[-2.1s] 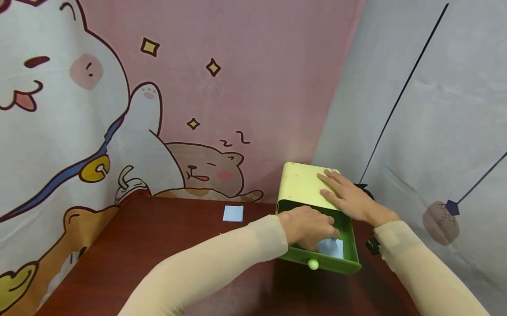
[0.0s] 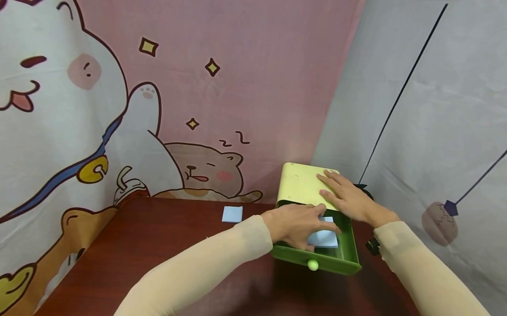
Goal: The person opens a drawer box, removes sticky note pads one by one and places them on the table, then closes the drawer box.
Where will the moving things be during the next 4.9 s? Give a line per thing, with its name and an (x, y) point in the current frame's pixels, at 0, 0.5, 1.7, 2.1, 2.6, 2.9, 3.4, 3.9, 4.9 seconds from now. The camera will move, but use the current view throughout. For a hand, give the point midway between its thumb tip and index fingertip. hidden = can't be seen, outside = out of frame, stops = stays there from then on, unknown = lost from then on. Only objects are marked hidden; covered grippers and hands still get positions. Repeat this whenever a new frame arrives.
light blue sticky note pad: (322, 234) (321, 228) (301, 215) (291, 214) (273, 210) (260, 208) (244, 214) (228, 227) (230, 233)
left hand: (333, 243) (332, 236) (311, 222) (300, 219) (282, 215) (270, 213) (253, 218) (239, 230) (238, 237)

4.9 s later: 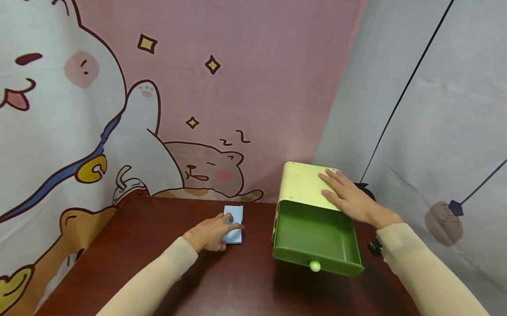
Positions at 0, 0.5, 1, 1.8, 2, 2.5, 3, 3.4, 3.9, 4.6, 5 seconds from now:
left hand: (239, 237) (236, 239) (237, 238) (245, 229) (248, 228) (259, 228) (279, 234) (294, 244) (315, 266) (323, 269) (323, 268)

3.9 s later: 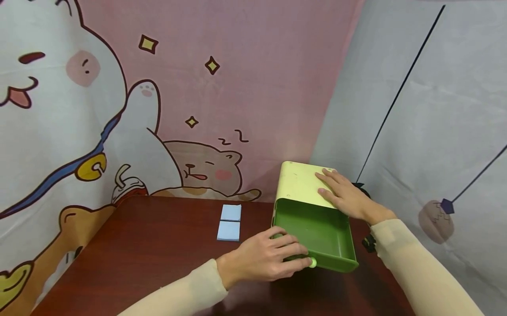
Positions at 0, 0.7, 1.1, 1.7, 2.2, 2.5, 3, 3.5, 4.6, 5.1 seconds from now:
green drawer with round knob: (314, 236) (314, 236) (314, 235) (314, 232) (314, 223) (313, 219) (312, 215) stops
left hand: (311, 262) (319, 265) (319, 264) (320, 253) (318, 235) (319, 229) (318, 221) (317, 217) (314, 228) (314, 236)

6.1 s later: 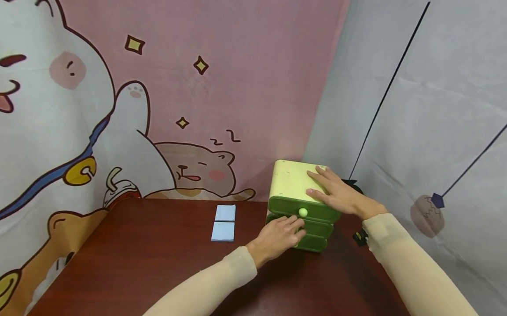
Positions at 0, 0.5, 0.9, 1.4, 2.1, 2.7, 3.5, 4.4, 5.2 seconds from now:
green drawer with round knob: (301, 229) (301, 229) (300, 232) (300, 235) (301, 240) (301, 244) (302, 250) stops
left hand: (307, 234) (307, 235) (309, 239) (308, 244) (311, 256) (310, 267) (309, 281) (308, 278) (301, 251)

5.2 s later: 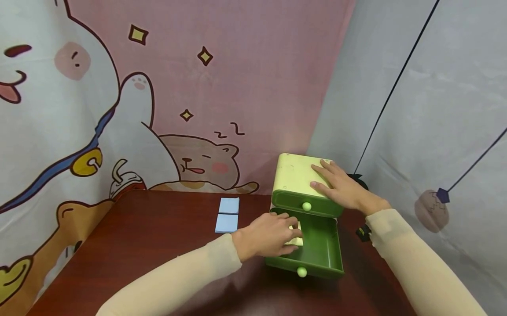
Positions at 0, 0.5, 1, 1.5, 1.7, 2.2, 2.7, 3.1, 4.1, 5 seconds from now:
yellow sticky note pad: (293, 234) (289, 236) (287, 236) (290, 239) (291, 240) (290, 241) (289, 243) (291, 237) (256, 231) (231, 218)
left hand: (304, 244) (303, 239) (302, 239) (304, 240) (304, 241) (304, 243) (307, 244) (306, 238) (277, 222) (248, 217)

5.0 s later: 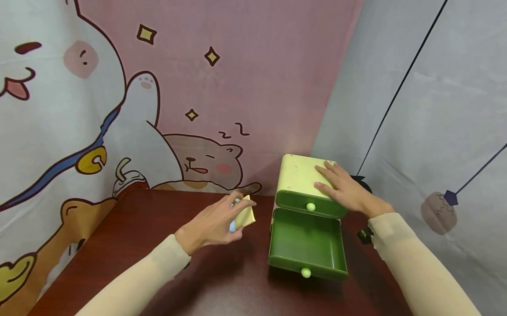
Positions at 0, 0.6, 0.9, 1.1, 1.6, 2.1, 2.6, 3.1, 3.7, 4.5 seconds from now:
yellow sticky note pad: (244, 213) (237, 217) (236, 221) (234, 223) (231, 229) (230, 234) (229, 242) stops
left hand: (253, 217) (247, 221) (245, 224) (244, 226) (239, 232) (238, 239) (237, 247) (235, 248) (236, 250) (250, 245)

